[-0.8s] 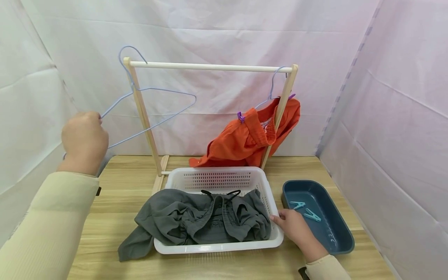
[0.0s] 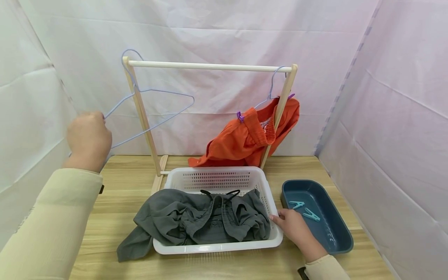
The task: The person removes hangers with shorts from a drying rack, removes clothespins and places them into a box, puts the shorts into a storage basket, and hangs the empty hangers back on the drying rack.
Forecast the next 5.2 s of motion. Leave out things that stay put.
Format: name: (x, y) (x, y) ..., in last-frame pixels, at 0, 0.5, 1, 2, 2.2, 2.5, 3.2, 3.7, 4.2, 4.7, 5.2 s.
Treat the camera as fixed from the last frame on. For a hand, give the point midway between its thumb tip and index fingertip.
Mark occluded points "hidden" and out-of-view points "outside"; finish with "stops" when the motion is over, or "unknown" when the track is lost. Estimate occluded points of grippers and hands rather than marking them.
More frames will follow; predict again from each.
left hand: (96, 125) (97, 129) (99, 130) (103, 128) (105, 127) (106, 127) (105, 129) (104, 132) (122, 170) (133, 194) (142, 208)
right hand: (272, 219) (271, 218) (272, 218) (272, 218) (272, 217) (272, 218) (272, 218) (273, 218) (275, 213) (276, 210) (267, 214)

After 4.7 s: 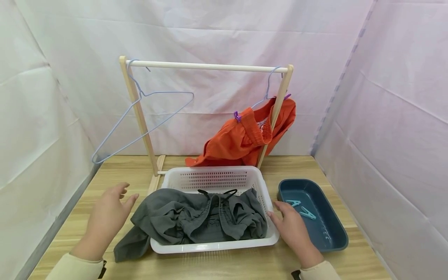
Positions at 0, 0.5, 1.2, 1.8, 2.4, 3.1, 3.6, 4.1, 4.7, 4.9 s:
dark gray shorts: (198, 218) (198, 218) (198, 218) (200, 217) (200, 217) (200, 215) (201, 210) (207, 203) (213, 197) (217, 196)
left hand: (130, 193) (139, 208) (145, 212) (150, 214) (149, 215) (154, 203) (168, 185) (183, 169) (198, 160) (206, 162)
right hand: (272, 209) (264, 213) (253, 221) (252, 221) (252, 222) (252, 222) (254, 217) (258, 209) (264, 202) (265, 201)

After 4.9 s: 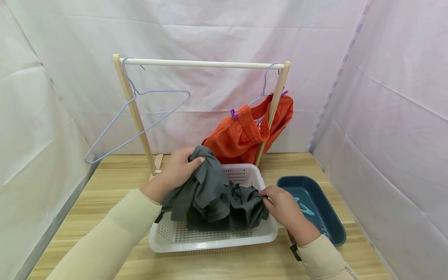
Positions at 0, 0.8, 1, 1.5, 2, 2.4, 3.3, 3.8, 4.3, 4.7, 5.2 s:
dark gray shorts: (214, 194) (211, 199) (211, 202) (208, 205) (209, 207) stops
left hand: (203, 160) (196, 168) (186, 175) (178, 195) (180, 212) (184, 220) (189, 226) (187, 220) (188, 200) (182, 176) (190, 160)
right hand: (263, 199) (255, 204) (251, 207) (245, 214) (241, 220) (240, 221) (238, 221) (239, 221) (244, 214) (253, 205) (262, 203)

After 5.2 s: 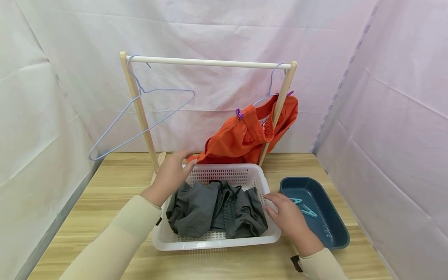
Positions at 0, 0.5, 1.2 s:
left hand: (195, 159) (203, 144) unknown

